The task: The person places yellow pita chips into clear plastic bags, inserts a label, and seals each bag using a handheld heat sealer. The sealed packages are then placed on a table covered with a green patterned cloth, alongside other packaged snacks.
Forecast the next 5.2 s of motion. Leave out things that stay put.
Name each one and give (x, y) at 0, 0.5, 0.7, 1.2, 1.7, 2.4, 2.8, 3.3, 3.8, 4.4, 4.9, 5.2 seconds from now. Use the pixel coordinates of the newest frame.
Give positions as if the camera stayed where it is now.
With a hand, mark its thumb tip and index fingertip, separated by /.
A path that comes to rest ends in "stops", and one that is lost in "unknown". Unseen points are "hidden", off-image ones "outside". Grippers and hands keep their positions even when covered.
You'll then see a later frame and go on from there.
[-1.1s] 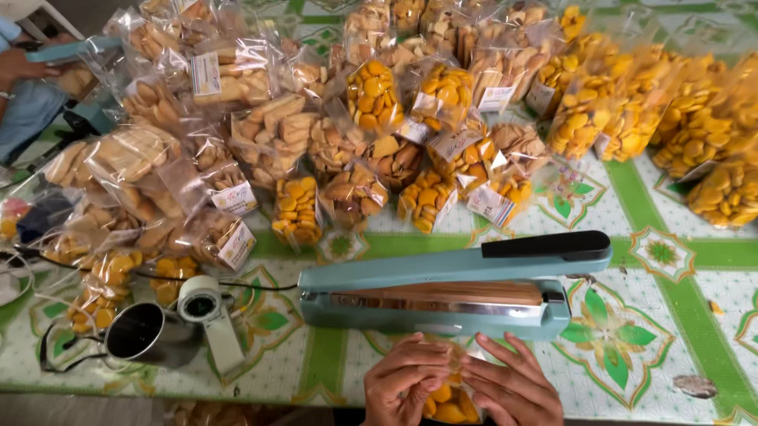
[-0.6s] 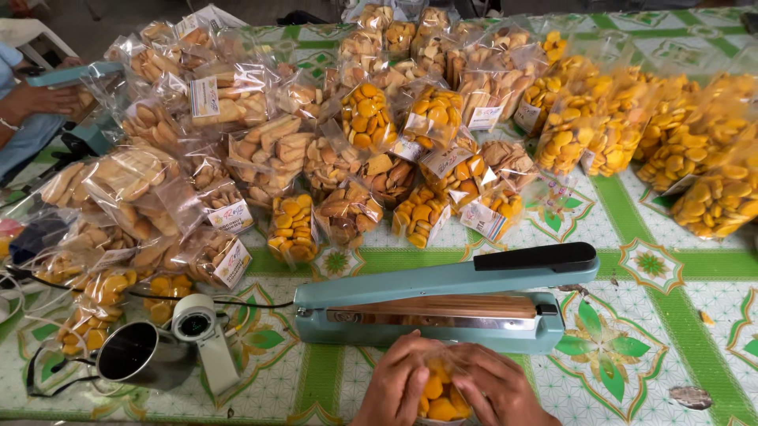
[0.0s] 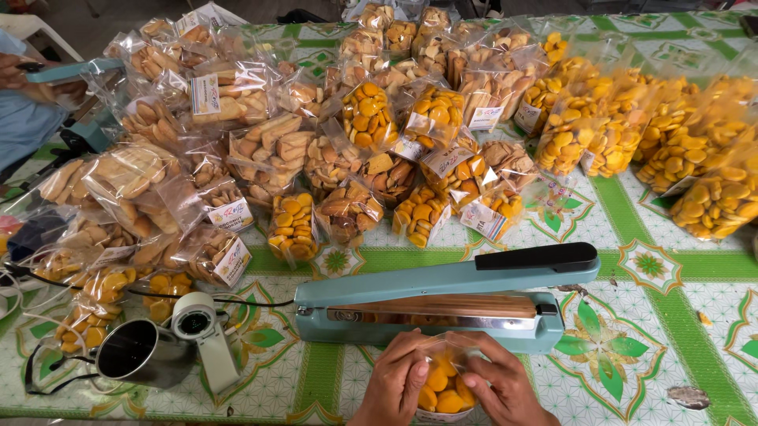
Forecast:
clear labeled bag of yellow pita chips: (444, 385) (445, 374) (446, 376) (447, 374) (448, 377) (460, 388) (451, 377) (449, 351) (446, 348) (447, 359) stops
left hand: (425, 361)/(432, 357) (427, 345)/(436, 348) (440, 356)/(440, 351) (440, 352)/(439, 346) (439, 351)/(412, 346) (400, 362)/(439, 341) (405, 348)/(459, 353) (397, 321)/(461, 330) (395, 325)/(461, 331) (399, 331)/(461, 338) stops
right hand: (464, 374)/(466, 376) (466, 343)/(457, 344) (460, 354)/(456, 347) (459, 357)/(468, 344) (455, 356)/(481, 329) (458, 332)/(459, 328) (454, 320)/(451, 319) (456, 307)/(445, 295) (528, 249)/(477, 244) (439, 275)/(436, 277) (434, 285)/(436, 291) (433, 285)/(435, 291)

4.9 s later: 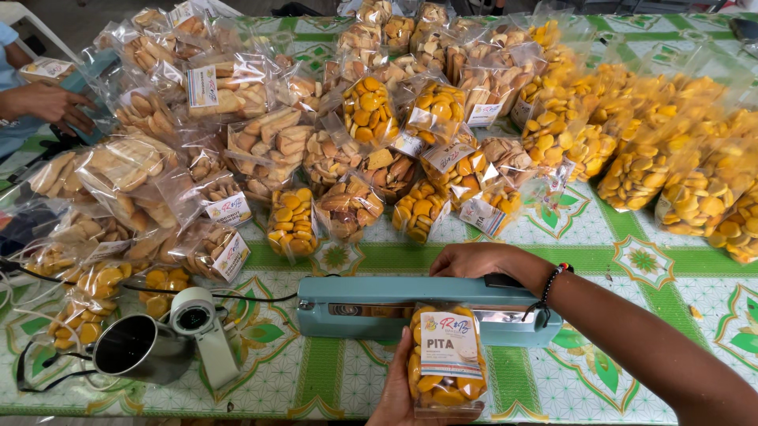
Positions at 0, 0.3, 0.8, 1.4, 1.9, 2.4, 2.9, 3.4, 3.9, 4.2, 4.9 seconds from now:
clear labeled bag of yellow pita chips: (448, 357) (451, 355) (450, 354) (451, 353) (451, 353) (450, 353) (450, 355) (449, 359) (458, 384) (449, 379) (460, 382)
left hand: (401, 330)/(462, 335) (405, 328)/(462, 332) (405, 325)/(466, 332) (404, 326)/(467, 333) (404, 326)/(467, 332) (403, 326)/(465, 333) (403, 327)/(464, 333) (404, 335)/(462, 340) (438, 412)/(448, 339) (446, 383)/(432, 343) (480, 399)/(438, 328)
right hand: (434, 283)/(436, 289) (433, 283)/(434, 289) (433, 283)/(435, 287) (432, 279)/(436, 279) (434, 278)/(441, 273) (435, 276)/(441, 271) (435, 278)/(441, 272) (439, 245)/(442, 233) (478, 358)/(472, 346) (462, 369)/(461, 364) (465, 384)/(457, 342)

